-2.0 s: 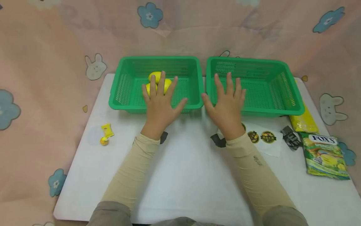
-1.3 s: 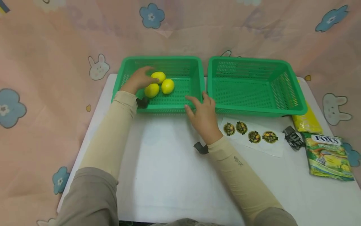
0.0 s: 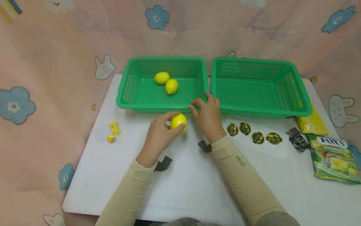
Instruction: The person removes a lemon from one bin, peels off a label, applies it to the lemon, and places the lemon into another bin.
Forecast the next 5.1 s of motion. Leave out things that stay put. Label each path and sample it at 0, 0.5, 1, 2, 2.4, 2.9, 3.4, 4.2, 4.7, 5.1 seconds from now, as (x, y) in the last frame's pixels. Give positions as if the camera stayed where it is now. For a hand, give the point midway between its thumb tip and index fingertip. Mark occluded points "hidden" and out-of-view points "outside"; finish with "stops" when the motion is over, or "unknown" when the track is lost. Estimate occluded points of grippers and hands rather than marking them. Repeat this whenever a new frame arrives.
yellow lemon: (179, 124) (183, 132) (179, 134) (179, 134) (179, 134) (177, 139) (199, 128) stops
round black and gold sticker: (232, 130) (232, 130) (232, 130) (236, 133) (237, 136) (229, 131) (200, 127) (199, 125) stops
white sticker backing sheet: (255, 138) (255, 138) (247, 135) stops
left hand: (183, 119) (191, 128) (230, 130) (237, 129) (225, 130) (183, 140) (195, 120) (196, 119) (194, 118) (197, 120)
right hand: (191, 105) (194, 103) (242, 123) (241, 137) (242, 139) (232, 134) (207, 125) (205, 125) (211, 113) (195, 125)

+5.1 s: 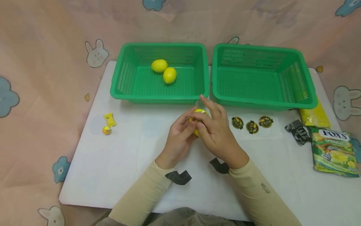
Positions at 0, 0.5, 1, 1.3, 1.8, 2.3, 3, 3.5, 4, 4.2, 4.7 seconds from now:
yellow lemon: (199, 121) (199, 123) (200, 123) (198, 124) (190, 116) (219, 88) (233, 90) (238, 87) stops
round black and gold sticker: (200, 117) (200, 121) (202, 120) (199, 122) (193, 112) (223, 83) hidden hidden hidden hidden hidden
left hand: (197, 115) (196, 115) (198, 115) (195, 116) (188, 108) (222, 76) (248, 70) (239, 82) (192, 109) (184, 103) (176, 48)
right hand: (195, 120) (195, 116) (203, 114) (196, 117) (257, 94) (263, 102) (263, 103) (264, 102) (212, 90) (194, 97) (195, 99)

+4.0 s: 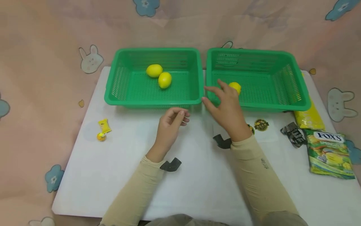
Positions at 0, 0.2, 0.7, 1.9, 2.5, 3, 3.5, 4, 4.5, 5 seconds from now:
yellow lemon: (165, 80) (165, 80) (165, 80) (177, 123) (181, 126) (184, 129) (184, 129) (184, 129) (183, 129) (197, 122)
round black and gold sticker: (233, 126) (233, 126) (233, 126) (233, 126) (233, 126) (233, 126) (230, 131) (241, 133) (234, 136) (208, 128)
round black and gold sticker: (251, 129) (251, 129) (251, 129) (251, 129) (251, 129) (251, 129) (240, 125) (239, 128) (239, 132) (239, 132)
white sticker backing sheet: (252, 132) (252, 132) (252, 132) (252, 132) (252, 132) (240, 133) (231, 134) (234, 138) stops
left hand: (187, 112) (179, 107) (169, 52) (182, 118) (207, 126) (234, 127) (233, 126) (233, 128) (188, 127) (199, 121)
right hand: (207, 94) (189, 101) (190, 103) (190, 103) (221, 111) (245, 132) (241, 131) (248, 135) (242, 137) (218, 129)

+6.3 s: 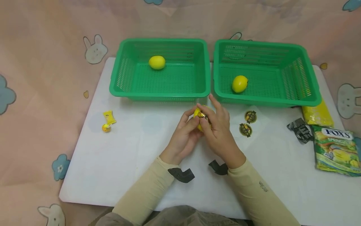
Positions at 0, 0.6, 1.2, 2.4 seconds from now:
yellow lemon: (200, 119) (204, 117) (206, 114) (269, 87)
round black and gold sticker: (202, 117) (205, 114) (211, 115) (264, 88)
left hand: (198, 112) (198, 111) (205, 110) (259, 70)
right hand: (200, 111) (200, 117) (219, 109) (257, 100)

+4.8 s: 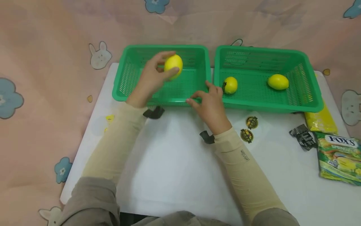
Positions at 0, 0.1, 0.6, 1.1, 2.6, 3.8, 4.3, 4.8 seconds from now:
yellow lemon: (173, 66) (173, 86) (186, 131) (189, 131) hidden (201, 124) (198, 125) (203, 127)
round black and gold sticker: (246, 136) (246, 136) (246, 136) (246, 136) (248, 132) (204, 125) (198, 125) (203, 127)
white sticker backing sheet: (244, 139) (244, 139) (244, 139) (240, 141) (233, 143) stops
left hand: (177, 62) (178, 81) (190, 127) (241, 128) (217, 122) (202, 119) (197, 116) (200, 120)
right hand: (190, 100) (191, 100) (191, 98) (256, 120) (254, 135) (209, 127) (218, 116) (198, 124)

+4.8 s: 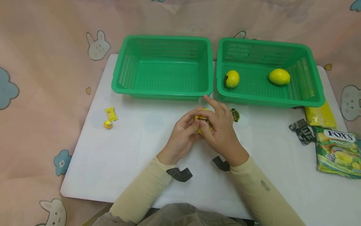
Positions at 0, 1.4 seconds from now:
yellow lemon: (204, 121) (246, 73)
round black and gold sticker: (205, 121) (248, 68)
left hand: (202, 114) (255, 65)
right hand: (199, 117) (265, 97)

